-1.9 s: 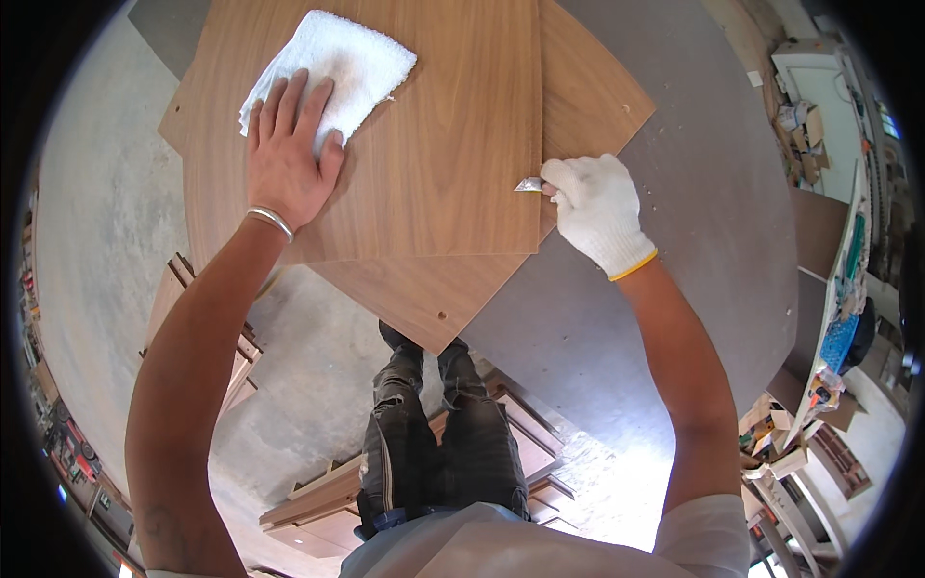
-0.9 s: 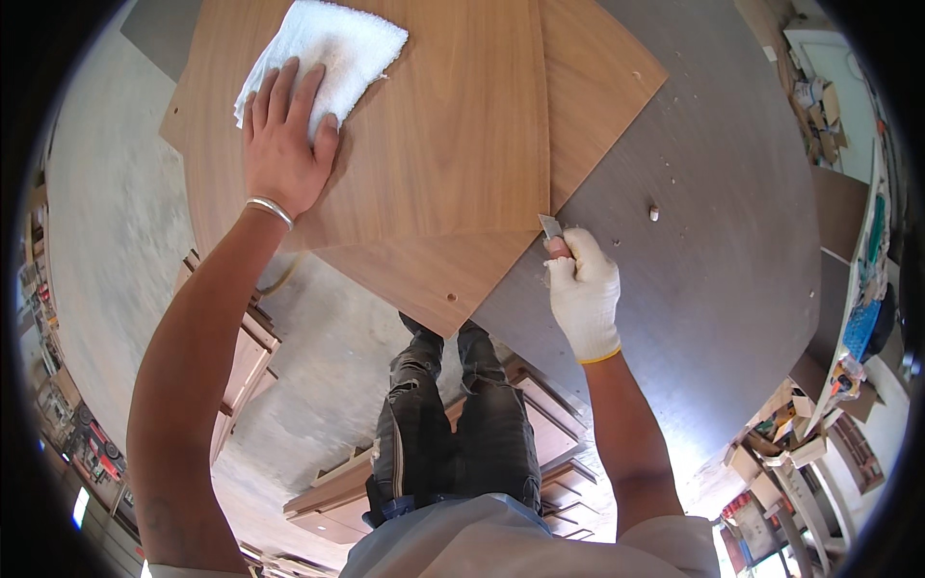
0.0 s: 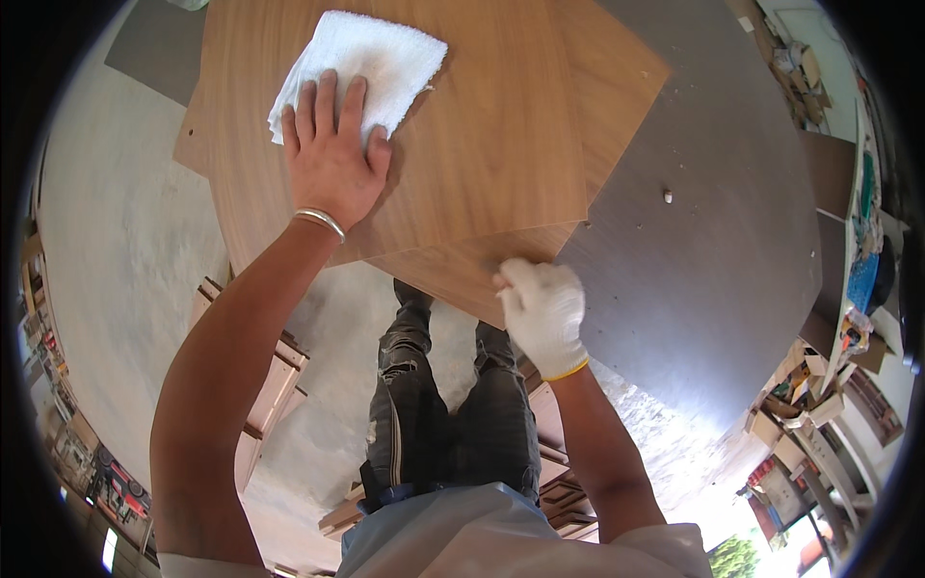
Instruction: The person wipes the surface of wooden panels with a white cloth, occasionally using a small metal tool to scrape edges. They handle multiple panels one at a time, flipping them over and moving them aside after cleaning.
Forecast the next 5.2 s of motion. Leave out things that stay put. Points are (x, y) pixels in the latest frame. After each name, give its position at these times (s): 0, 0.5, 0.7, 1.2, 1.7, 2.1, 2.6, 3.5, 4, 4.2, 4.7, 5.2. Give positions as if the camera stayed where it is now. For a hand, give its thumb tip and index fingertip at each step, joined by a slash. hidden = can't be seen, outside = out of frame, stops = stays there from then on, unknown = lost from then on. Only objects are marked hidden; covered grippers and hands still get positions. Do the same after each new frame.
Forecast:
white cloth: (358, 78) (541, 174) (600, 102) (606, 117) outside (587, 61) outside (594, 88) outside outside (606, 116) (500, 172)
small metal scraper blade: (642, 271) (664, 293) (676, 298) (678, 327) stops
left hand: (374, 127)/(361, 78) (523, 237)/(558, 197) (598, 151)/(617, 109) (540, 124)/(553, 69) (404, 142)/(380, 85) (408, 167)/(376, 110) (433, 171)/(401, 112) (419, 170)/(383, 115) (416, 178)/(381, 121) (404, 180)/(374, 121) (394, 163)/(367, 104) (388, 157)/(364, 98)
right hand: (513, 280)/(513, 276) (656, 303)/(661, 295) (665, 309)/(667, 305) (615, 227)/(651, 182) outside (548, 71)/(576, 31) outside (555, 90)/(591, 66) outside outside (561, 126)/(597, 89) (450, 203)/(464, 155)

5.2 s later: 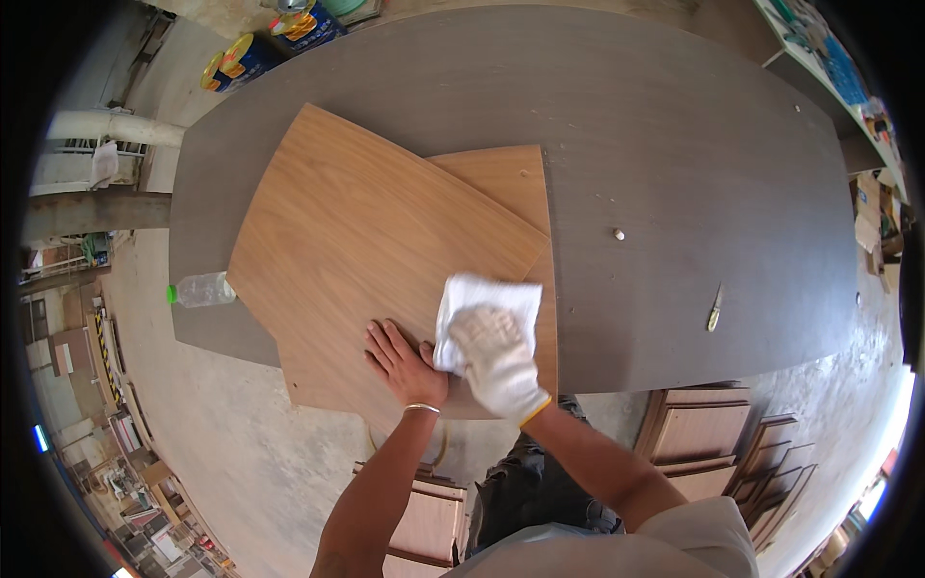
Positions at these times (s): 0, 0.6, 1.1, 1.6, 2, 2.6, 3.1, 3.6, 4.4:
white cloth: (487, 322) (558, 281) (594, 240) (452, 464) (543, 462) (566, 413) (576, 357) (397, 381) hidden
brown wooden panel: (369, 257) (386, 298) (407, 301) (410, 294) (411, 301) (404, 289) (370, 374) (306, 360) (340, 395)
left hand: (425, 345)/(385, 321) (456, 393)/(414, 371) (399, 438)/(400, 431) (416, 431)/(431, 427) (448, 451)/(452, 442) (410, 436)/(421, 430) (364, 517)/(369, 515) outside outside
right hand: (470, 360)/(457, 330) (542, 303)/(542, 266) (587, 263)/(584, 228) (445, 490)/(431, 483) (536, 457)/(533, 452) (549, 399)/(546, 398) (547, 335)/(545, 340) (309, 388)/(324, 385) (208, 399)/(264, 428)

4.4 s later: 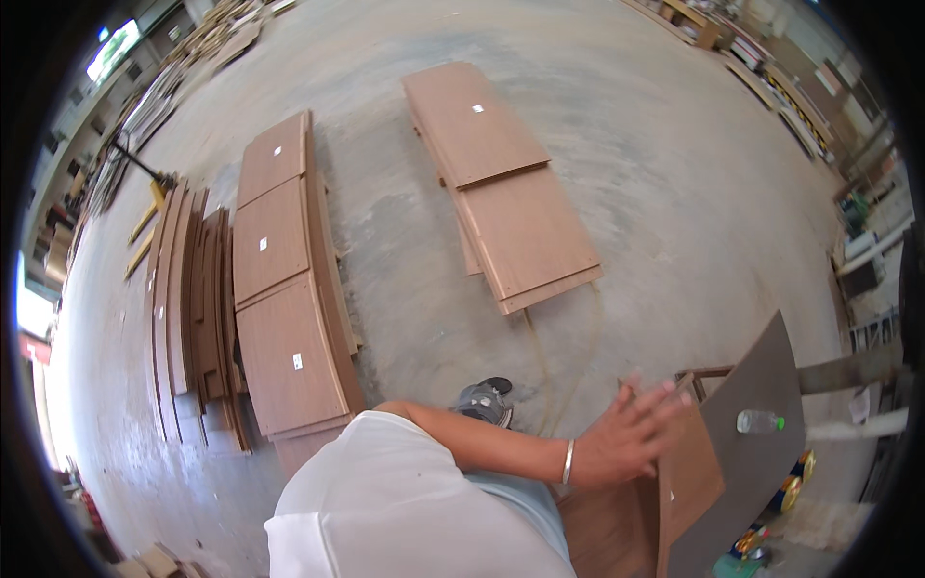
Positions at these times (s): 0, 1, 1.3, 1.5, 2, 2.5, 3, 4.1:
white cloth: hidden (552, 393) (408, 308) (343, 307) (332, 299) (391, 361) (429, 381) (554, 492)
brown wooden panel: (665, 499) (243, 336) (240, 337) (225, 363) (234, 369) (250, 346) (275, 341) (281, 234)
left hand: (651, 460)/(678, 420) (346, 385)/(352, 374) (290, 412)/(295, 403) (301, 445)/(303, 441) (346, 432)/(347, 428) (352, 393)/(360, 383) (349, 417)/(362, 419) (443, 306)/(444, 310)
right hand: (716, 554)/(692, 568) (560, 366)/(559, 387) (394, 275)/(395, 282) (325, 286)/(327, 289) (318, 285)/(318, 292) (380, 343)/(379, 350) (428, 357)/(424, 363) (577, 536)/(585, 493)

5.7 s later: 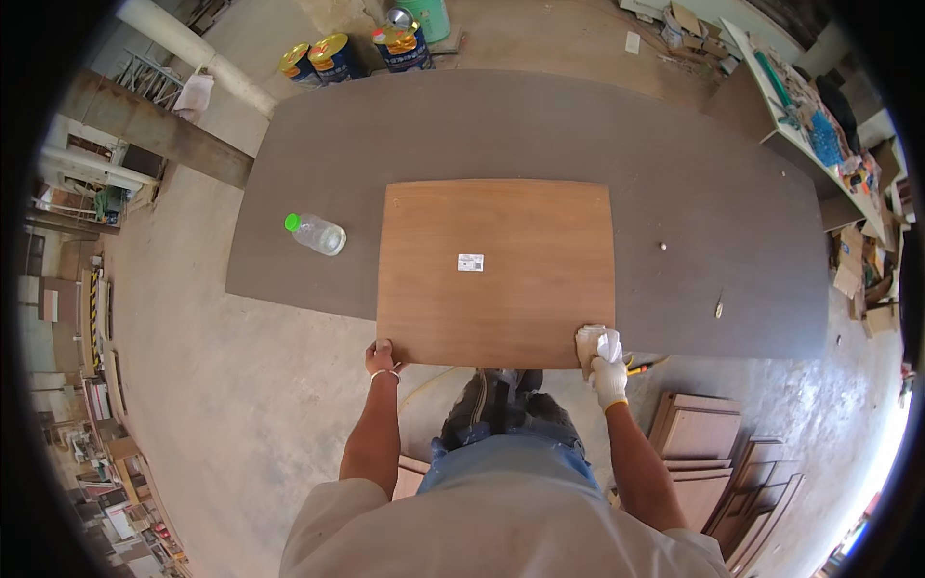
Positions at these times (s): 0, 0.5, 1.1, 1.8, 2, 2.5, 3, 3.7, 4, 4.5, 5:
white cloth: (597, 347) (584, 364) (538, 329) (561, 351) (573, 353) (623, 348) (609, 348) (599, 343) (602, 342) (594, 341) (550, 326)
brown wooden panel: (496, 270) (480, 270) (433, 247) (434, 243) (437, 244) (450, 249) (455, 239) (458, 238) (446, 235) (488, 266) (554, 249)
left hand: (386, 341)/(377, 340) (373, 350)/(372, 350) (337, 298)/(326, 288) (385, 282)/(378, 294) (383, 283)/(376, 294) (394, 288)/(401, 291) (396, 277)/(396, 282) (391, 290)/(390, 295) (393, 257)/(392, 263) (390, 256)/(390, 258) (632, 282)/(631, 281)
right hand: (597, 358)/(596, 355) (584, 373)/(587, 372) (546, 345)/(555, 328) (569, 362)/(573, 350) (584, 359)/(584, 348) (634, 346)/(629, 340) (621, 348)/(619, 339) (614, 343)/(613, 335) (618, 343)/(615, 334) (613, 343)/(605, 337) (567, 331)/(564, 332)

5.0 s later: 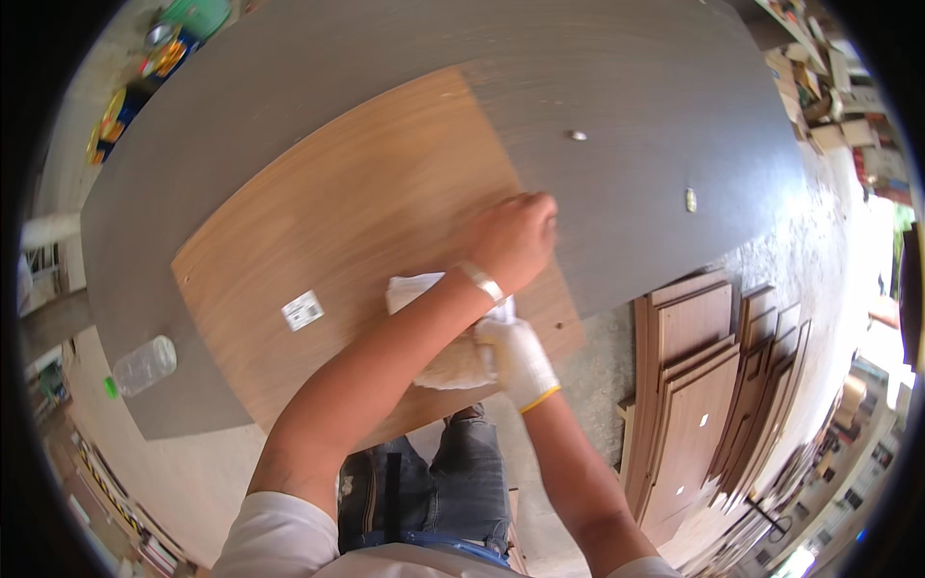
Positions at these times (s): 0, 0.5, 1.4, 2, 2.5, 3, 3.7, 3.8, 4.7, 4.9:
white cloth: (448, 332) (417, 311) (494, 297) (523, 285) (518, 284) (525, 278) (526, 275) (533, 271) (526, 272) (535, 267)
small metal scraper blade: (691, 197) (526, 196) (181, 268) (223, 333) (258, 416) (246, 381) (249, 405) (265, 421) (253, 429) (236, 409)
brown wooden panel: (369, 260) (350, 244) (389, 260) (414, 243) (408, 244) (410, 239) stops
left hand: (548, 219)/(546, 216) (681, 204)/(681, 190) (183, 262)/(186, 279) (236, 322)/(230, 327) (273, 404)/(267, 410) (263, 366)/(255, 373) (273, 391)/(262, 401) (288, 407)/(275, 416) (278, 411)/(270, 414) (265, 384)/(258, 395)
right hand: (476, 330)/(472, 331) (450, 337)/(446, 335) (521, 294)/(507, 280) (541, 278)/(534, 270) (536, 276)/(526, 268) (545, 273)/(537, 267) (545, 255)/(533, 264) (553, 254)/(540, 263) (549, 268)/(536, 264) (558, 264)/(545, 260)

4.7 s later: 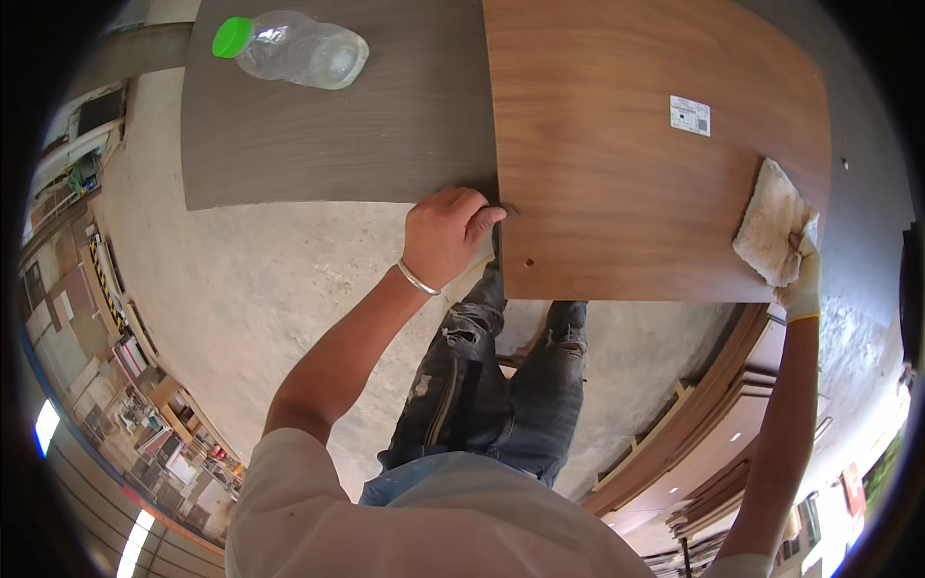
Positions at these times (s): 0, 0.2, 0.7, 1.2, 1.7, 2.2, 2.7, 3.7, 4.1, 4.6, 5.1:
white cloth: (775, 223) (777, 223) (775, 223) (776, 222) (773, 218) (771, 221) (686, 166) (518, 105) (741, 246) (801, 209) outside
small metal scraper blade: (509, 211) (510, 164) (516, 206) (507, 340) (385, 119) (373, 132) stops
clear plastic bottle with green cap: (293, 49) (293, 49) (293, 49) (293, 49) (293, 49) (301, 43) (557, 53) (417, 51) (305, 46) (338, 19) (338, 19)
left hand: (500, 208)/(478, 209) (505, 165)/(477, 175) (507, 203)/(486, 206) (502, 338)/(484, 338) (378, 123)/(370, 115) (317, 75)/(260, 70) (469, 76)/(505, 28) (372, 90)/(362, 53) (327, 75)/(293, 62) (626, 225)/(626, 175) (640, 238)/(644, 190)
right hand: (797, 232)/(782, 222) (798, 234)/(784, 223) (797, 231)/(784, 222) (797, 233)/(785, 223) (793, 228)/(783, 218) (792, 233)/(781, 224) (713, 208)/(701, 165) (575, 117)/(542, 90) (765, 282)/(750, 250) (773, 213)/(800, 197) outside

